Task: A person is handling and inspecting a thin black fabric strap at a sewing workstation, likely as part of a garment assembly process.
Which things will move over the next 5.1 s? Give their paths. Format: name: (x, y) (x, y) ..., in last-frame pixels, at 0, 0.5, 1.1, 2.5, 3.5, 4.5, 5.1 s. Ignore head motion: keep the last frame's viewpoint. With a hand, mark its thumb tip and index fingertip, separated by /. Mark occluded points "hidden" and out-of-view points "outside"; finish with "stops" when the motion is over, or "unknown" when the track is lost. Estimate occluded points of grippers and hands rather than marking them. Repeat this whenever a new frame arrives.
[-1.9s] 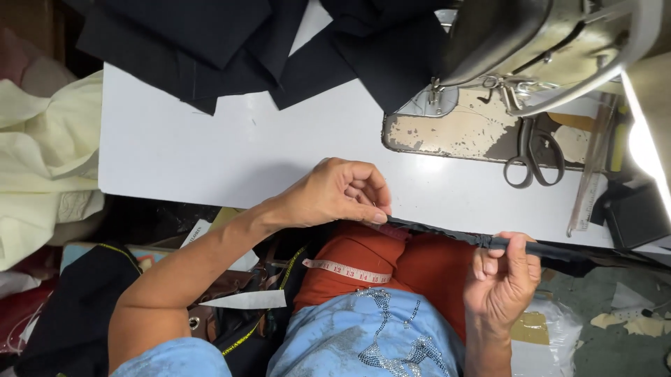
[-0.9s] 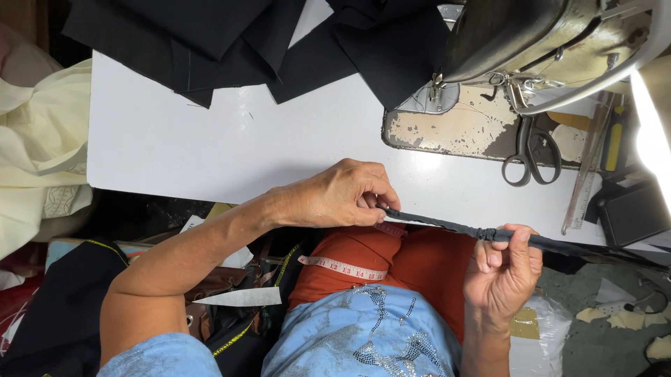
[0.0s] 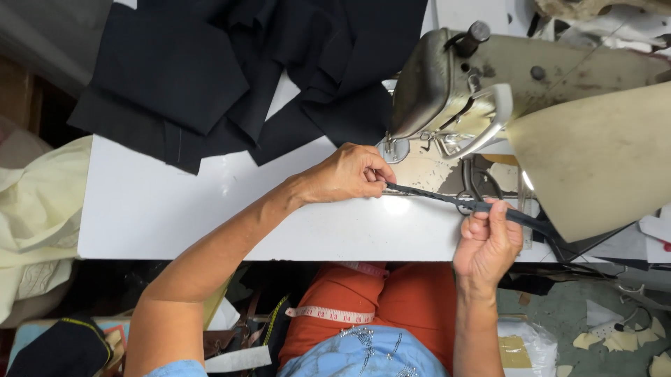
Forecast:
thin black fabric strap: (470, 205) (467, 207) (468, 211) (465, 208) (466, 211) (453, 218) (453, 222)
left hand: (381, 188)/(393, 180) (380, 194)/(392, 191) (383, 198)/(393, 193) (382, 203)/(393, 195) (395, 205)/(399, 207) (356, 216)/(366, 221) (358, 231)/(357, 224)
right hand: (502, 204)/(489, 201) (503, 206)/(489, 202) (505, 207)/(491, 203) (506, 206)/(492, 203) (506, 209)/(492, 207) (509, 211)/(484, 213) (500, 211)/(478, 213)

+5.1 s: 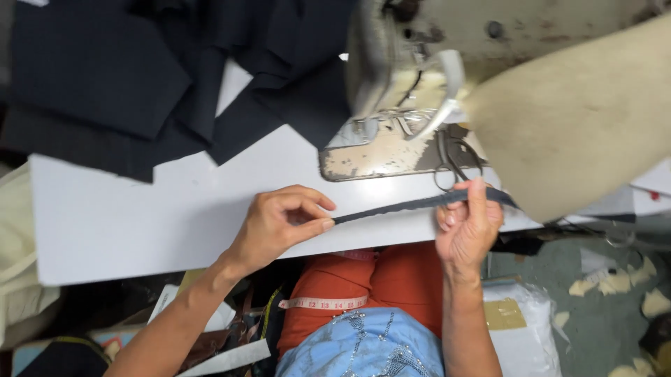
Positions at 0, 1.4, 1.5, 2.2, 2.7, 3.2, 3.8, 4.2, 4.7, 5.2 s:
thin black fabric strap: (430, 202) (434, 207) (434, 209) (436, 207) (433, 210) (397, 241) (404, 242) (401, 247) (398, 250) (401, 244)
left hand: (330, 225)/(327, 218) (346, 234)/(355, 224) (347, 234)/(355, 224) (343, 225)/(353, 215) (344, 219)/(342, 219) (330, 231)/(337, 230) (330, 241)/(326, 251) (328, 239)/(327, 251) (326, 248)/(326, 257) (326, 240)/(325, 245)
right hand: (479, 183)/(457, 188) (488, 185)/(464, 188) (486, 185)/(462, 188) (486, 184)/(462, 188) (479, 198)/(458, 197) (416, 231)/(391, 230) (502, 244)/(478, 225) (489, 249)/(479, 238) (491, 247)/(487, 240) (493, 247)/(488, 247)

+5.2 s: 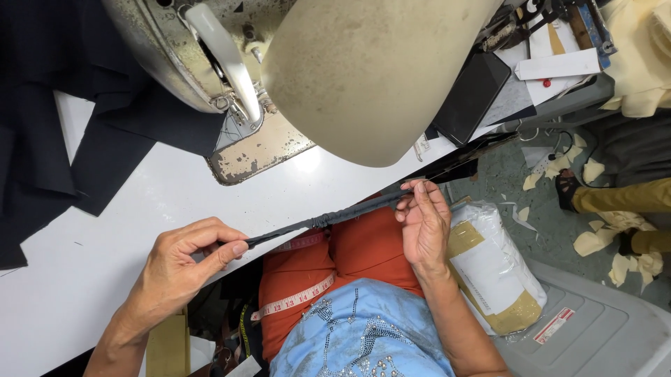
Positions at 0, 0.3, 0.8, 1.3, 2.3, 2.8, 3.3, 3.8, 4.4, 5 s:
thin black fabric strap: (327, 219) (325, 205) (378, 170) (444, 182) (480, 177) (510, 158) (413, 203) (400, 200) (395, 215) (445, 202)
left hand: (243, 248)/(246, 252) (238, 223)/(243, 230) (312, 170)/(321, 177) (489, 136)/(490, 130) (518, 156)/(526, 150) (451, 189)/(454, 189) (356, 247)/(360, 253) (335, 248)/(339, 253) (331, 255)/(336, 251) (383, 251)/(387, 254)
right hand: (419, 186)/(415, 188) (417, 186)/(417, 190) (409, 192)/(409, 196) (408, 205)/(408, 206) (423, 217)/(420, 219) (410, 216)/(402, 218) (449, 184)/(419, 167) (474, 171)/(439, 154) (466, 167)/(450, 160) (513, 116)/(494, 115)

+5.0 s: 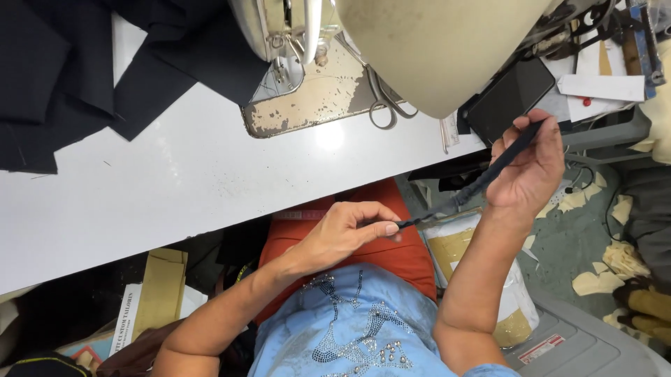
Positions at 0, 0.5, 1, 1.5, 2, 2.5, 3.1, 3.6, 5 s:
thin black fabric strap: (467, 194) (481, 188) (479, 184) (499, 194) (504, 193) (497, 194) (470, 188) (453, 185) (436, 182)
left hand: (397, 228)/(400, 233) (384, 233)/(393, 209) unknown
right hand: (551, 121)/(532, 118) (560, 133)/(557, 126) (568, 135)/(567, 124) (582, 126)/(591, 112) (572, 126)/(578, 113) (568, 132)/(570, 119) (566, 130)/(563, 121) (540, 124)/(538, 124) (536, 134)/(531, 137)

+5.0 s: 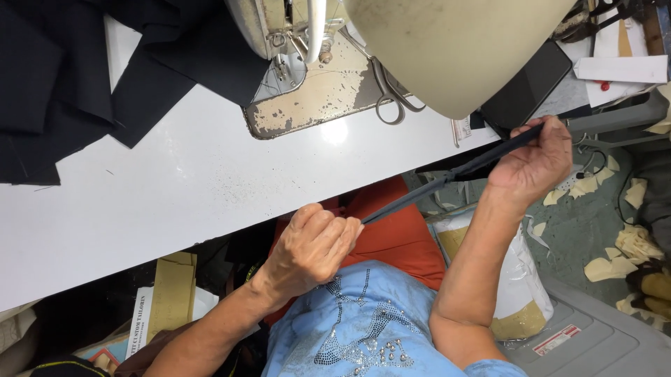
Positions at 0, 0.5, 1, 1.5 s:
thin black fabric strap: (446, 178) (394, 177) (346, 163) (294, 163)
left hand: (358, 217)/(348, 232) (295, 237)/(296, 243) (252, 235)/(254, 237) (313, 145)/(303, 117)
right hand: (549, 123)/(544, 126) (503, 108)/(498, 110) (442, 109)/(444, 100) (364, 110)/(356, 107)

